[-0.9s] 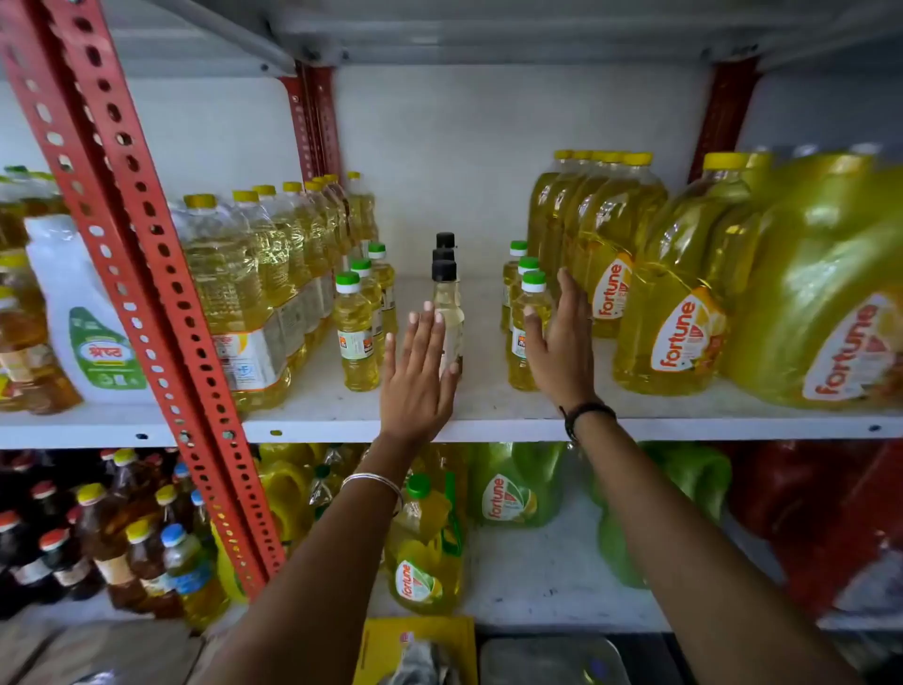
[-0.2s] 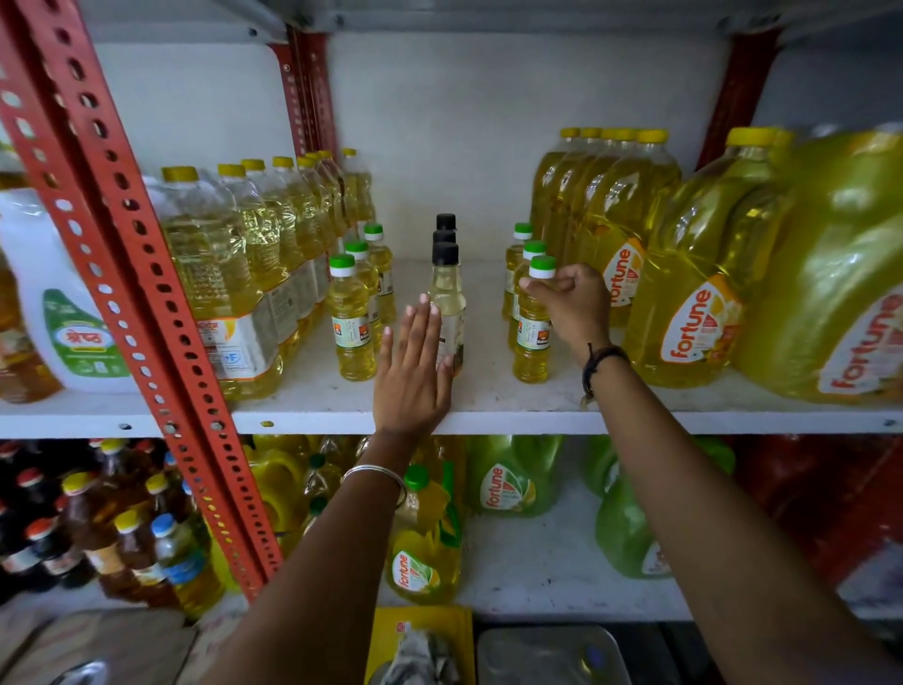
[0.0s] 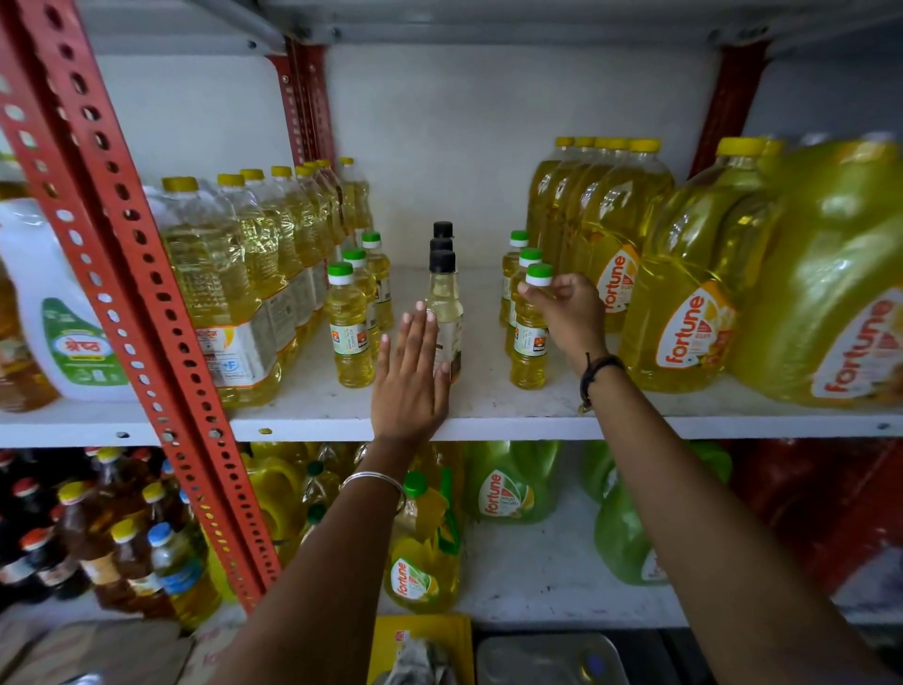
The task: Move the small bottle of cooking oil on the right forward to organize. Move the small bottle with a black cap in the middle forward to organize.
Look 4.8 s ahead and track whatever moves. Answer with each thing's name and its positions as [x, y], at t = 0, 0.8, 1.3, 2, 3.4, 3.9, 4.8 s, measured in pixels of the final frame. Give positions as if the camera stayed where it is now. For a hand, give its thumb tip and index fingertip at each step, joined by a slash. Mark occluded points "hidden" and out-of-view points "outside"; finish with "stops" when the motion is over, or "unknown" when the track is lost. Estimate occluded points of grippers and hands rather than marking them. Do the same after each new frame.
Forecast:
small green-capped oil bottle: [532, 332] [540, 350] stops
small black-capped bottle: [444, 316] [444, 316] [444, 316] [444, 316] [442, 325] [444, 331] [448, 345]
left hand: [440, 358]/[423, 313] [442, 359]/[427, 314] [441, 359]/[426, 314] [429, 359]/[413, 315] [378, 365]/[363, 317] stops
right hand: [521, 284]/[543, 282] [530, 295]/[542, 298] [532, 300]/[544, 298] [534, 278]/[574, 266] [430, 292]/[448, 279] [432, 299]/[438, 289] [430, 314]/[446, 300]

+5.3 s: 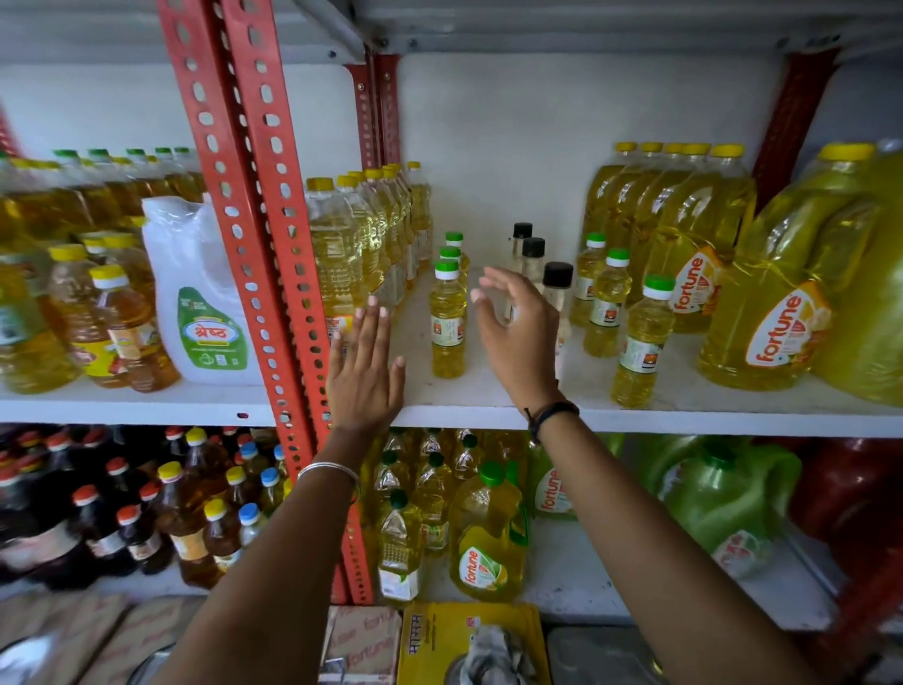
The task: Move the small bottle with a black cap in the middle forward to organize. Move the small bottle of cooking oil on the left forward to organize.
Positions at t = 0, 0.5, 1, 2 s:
small green-capped oil bottle: [447, 323] [442, 322] [444, 324] [440, 343]
right hand: [478, 291]/[486, 269] [439, 288]/[446, 274] [431, 281]/[451, 284] [428, 296]/[438, 290]

